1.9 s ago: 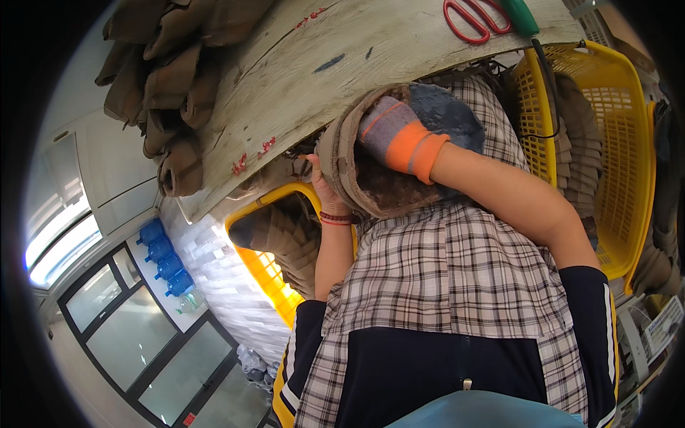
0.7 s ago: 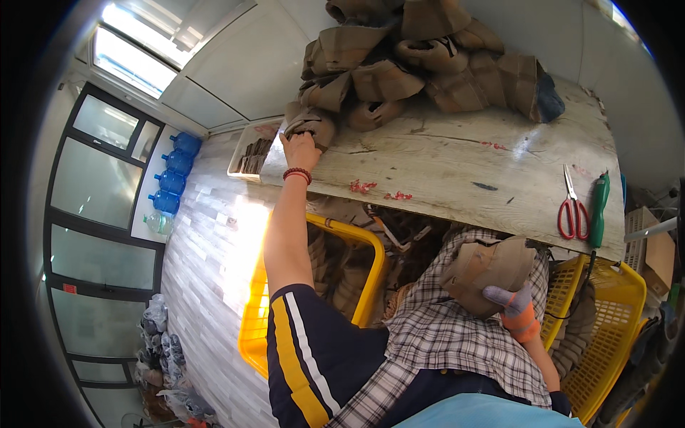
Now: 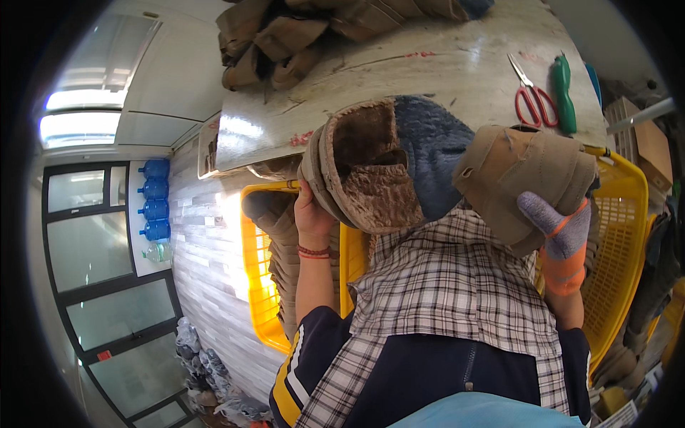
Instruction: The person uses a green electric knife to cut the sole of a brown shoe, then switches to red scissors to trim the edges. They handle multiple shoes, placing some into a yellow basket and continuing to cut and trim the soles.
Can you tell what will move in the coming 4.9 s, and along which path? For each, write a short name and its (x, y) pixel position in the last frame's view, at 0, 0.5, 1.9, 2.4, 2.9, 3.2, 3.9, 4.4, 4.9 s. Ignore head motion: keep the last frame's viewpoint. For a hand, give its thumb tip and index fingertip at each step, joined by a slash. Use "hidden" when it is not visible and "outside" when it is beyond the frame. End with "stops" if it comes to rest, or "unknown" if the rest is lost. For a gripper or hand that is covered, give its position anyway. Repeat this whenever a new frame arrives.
red-handled scissors: (531, 93) (531, 93) (478, 110) (448, 135) (452, 138) (488, 107) (507, 66) (517, 74) (499, 119)
nested brown shoe uppers: (524, 184) (509, 199) (482, 197) stops
brown fur-lined shoe upper: (375, 165) (392, 170) (409, 137) (400, 138) (404, 139) (403, 128) (358, 124) (359, 125) (374, 107)
brown fur-lined shoe upper: hidden hidden hidden hidden hidden hidden (477, 80) (498, 79) (482, 104)
left hand: (297, 183)/(316, 161) (325, 174)/(344, 158) (332, 136)/(351, 123) (337, 135)/(353, 123) (339, 134)/(354, 123) (346, 129)/(362, 115) (289, 155)/(306, 144) (290, 152)/(308, 142) (335, 126)/(337, 104)
right hand: (523, 202)/(536, 157) (492, 220)/(498, 190) (491, 134)/(504, 101) (468, 150)/(482, 146) (466, 161)/(482, 146) (458, 142)/(481, 123) (486, 83)/(499, 64) (498, 93)/(510, 69) (475, 142)/(484, 115)

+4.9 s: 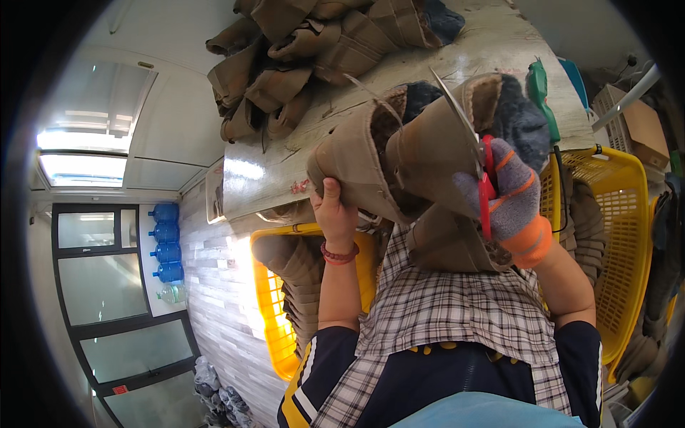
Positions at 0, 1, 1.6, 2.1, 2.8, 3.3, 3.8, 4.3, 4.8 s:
red-handled scissors: (478, 157) (536, 199) (506, 201) (511, 98) (539, 133) (559, 173) (480, 219) (457, 208) (499, 230)
nested brown shoe uppers: (455, 241) (455, 228) (440, 219) (431, 127) (429, 120) stops
brown fur-lined shoe upper: (362, 158) (491, 222) (471, 220) (468, 124) stops
brown fur-lined shoe upper: (460, 144) (528, 214) (513, 217) (513, 117) stops
brown fur-lined shoe upper: hidden hidden hidden (223, 73) (225, 78) (273, 142) (427, 264) (448, 243) (462, 226)
left hand: (329, 180)/(329, 156) (418, 227)/(429, 223) (412, 221)/(422, 208) (400, 132)/(411, 113) (220, 97)/(225, 101) (245, 195)/(245, 183) (362, 229)/(372, 215) (382, 227)/(394, 219) (396, 222)/(407, 214)
right hand: (460, 181)/(465, 153) (517, 226)/(522, 198) (482, 235)/(475, 200) (487, 145)/(468, 98) (527, 142)/(522, 140) (543, 193)/(540, 171) (467, 246)/(467, 215) (451, 234)/(457, 213) (501, 248)/(517, 227)

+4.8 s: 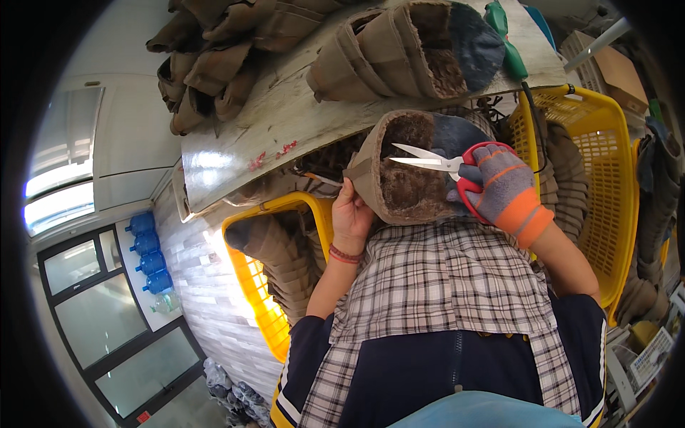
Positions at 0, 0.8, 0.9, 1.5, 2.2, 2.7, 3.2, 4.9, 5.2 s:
red-handled scissors: (454, 167) (504, 53) (475, 34) (523, 57) (559, 107) (578, 196) (567, 155) (550, 84) (585, 135)
nested brown shoe uppers: (362, 62) (359, 62) (353, 63) (337, 59) stops
brown fur-lined shoe upper: (412, 168) (493, 51) (457, 34) (490, 45) (490, 45) (490, 45) (490, 45) hidden hidden
brown fur-lined shoe upper: (217, 66) (217, 66) (217, 66) (213, 68) (180, 111) (361, 134) (519, 160) (480, 35) (480, 35)
brown fur-lined shoe upper: hidden (193, 114) (193, 114) (193, 114) (193, 114) (193, 114) (193, 114) (217, 99) (263, 113)
left hand: (345, 177)/(356, 167) (306, 94)/(315, 85) (316, 80)/(329, 71) (201, 93)/(180, 96) (135, 187)/(131, 181) (266, 185)/(276, 164) (472, 161)/(473, 147) (172, 171)/(177, 154) (206, 209)/(210, 188)
right hand: (460, 186)/(473, 161) (474, 65)/(483, 44) (462, 61)/(462, 35) (509, 59)/(496, 50) (542, 118)/(531, 93) (520, 229)/(521, 175) (518, 161)/(527, 126) (550, 93)/(521, 80) (580, 170)/(515, 111)

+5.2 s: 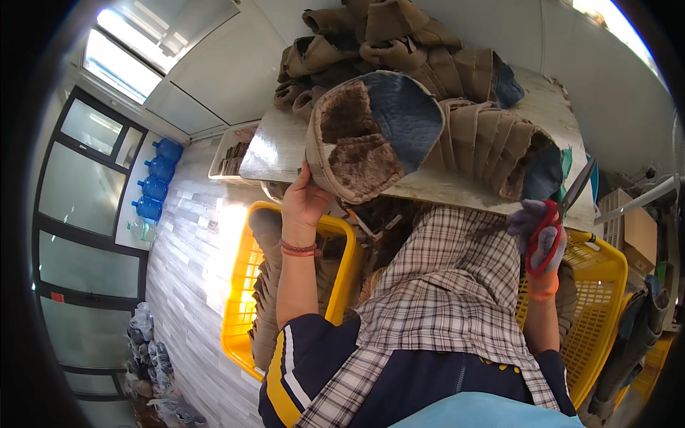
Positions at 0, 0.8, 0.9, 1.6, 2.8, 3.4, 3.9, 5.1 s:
red-handled scissors: (558, 214) (567, 194) (557, 179) (580, 180) (562, 189) (544, 214) (517, 242) (446, 228)
nested brown shoe uppers: (449, 134) (450, 135) (446, 133) (445, 157) (418, 143) stops
brown fur-lined shoe upper: (372, 136) (560, 208) (553, 197) (560, 176) (534, 174) stops
brown fur-lined shoe upper: (352, 104) (352, 104) (352, 104) (352, 104) (352, 104) (285, 136) (409, 221) (428, 255)
left hand: (304, 163)/(315, 153) (472, 103)/(466, 89) (470, 105)/(466, 95) (473, 122)/(466, 104) (359, 86)/(355, 70) (257, 134)/(258, 136) (335, 192)/(351, 196) (381, 244)/(388, 246)
right hand: (551, 224)/(529, 200) (544, 186)/(554, 182) (536, 177)/(546, 174) (556, 183)/(562, 166) (558, 186)/(543, 178) (541, 215)/(525, 202) (485, 253)/(488, 237) (430, 246)/(434, 241)

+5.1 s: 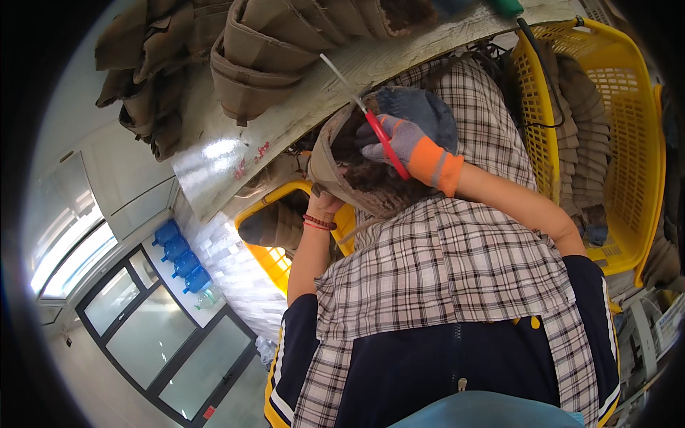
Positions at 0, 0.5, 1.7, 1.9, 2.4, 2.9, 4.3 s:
red-handled scissors: (367, 114) (357, 141) (549, 87) (646, 90) outside outside outside
nested brown shoe uppers: (252, 73) (252, 73) (252, 73) (252, 73) (275, 61) (263, 73) (263, 73)
brown fur-lined shoe upper: (380, 150) (377, 143) (471, 94) (552, 47) outside outside outside
brown fur-lined shoe upper: (130, 31) (130, 31) (130, 31) (130, 31) (130, 31) (130, 31) (546, 10)
left hand: (332, 174)/(342, 167) (327, 168)/(334, 159) (469, 205)/(475, 200) (361, 177)/(366, 159) outside (183, 24)/(171, 22) outside
right hand: (363, 152)/(368, 136) (353, 183)/(360, 151) (523, 113)/(504, 70) (577, 67)/(570, 21) outside outside outside

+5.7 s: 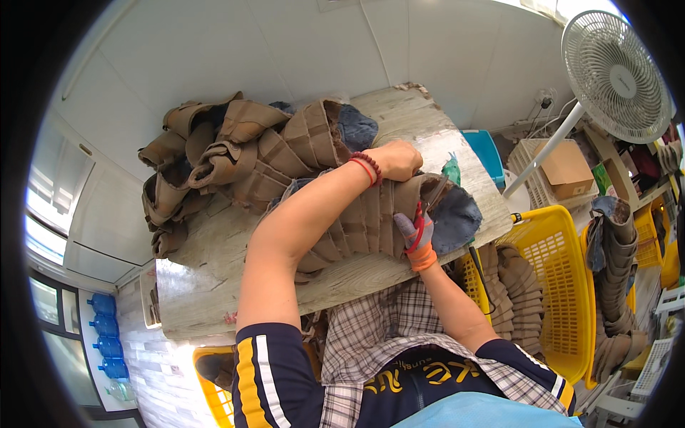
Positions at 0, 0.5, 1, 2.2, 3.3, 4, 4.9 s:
red-handled scissors: (422, 212) (423, 208) (421, 201) (439, 326) (461, 302) (427, 209) (450, 237)
nested brown shoe uppers: (305, 255) (305, 255) (305, 255) (305, 255) (305, 255) (246, 271) (257, 267)
brown fur-lined shoe upper: (223, 166) (223, 166) (223, 166) (338, 277) (451, 302) (440, 205) (451, 209)
brown fur-lined shoe upper: (260, 184) (260, 184) (260, 184) (260, 184) (260, 184) (260, 184) (212, 185)
left hand: (402, 172)/(406, 171) (390, 135)/(376, 132) (353, 145)/(345, 147) (259, 314)/(271, 294) (389, 298)/(398, 281) (336, 188)/(333, 186) (180, 188)/(179, 192)
right hand: (395, 217)/(403, 199) (394, 215)/(397, 199) (409, 209)/(408, 195) (395, 350)/(396, 321) (422, 310)/(436, 287) (402, 213)/(406, 201) (437, 241)/(433, 234)

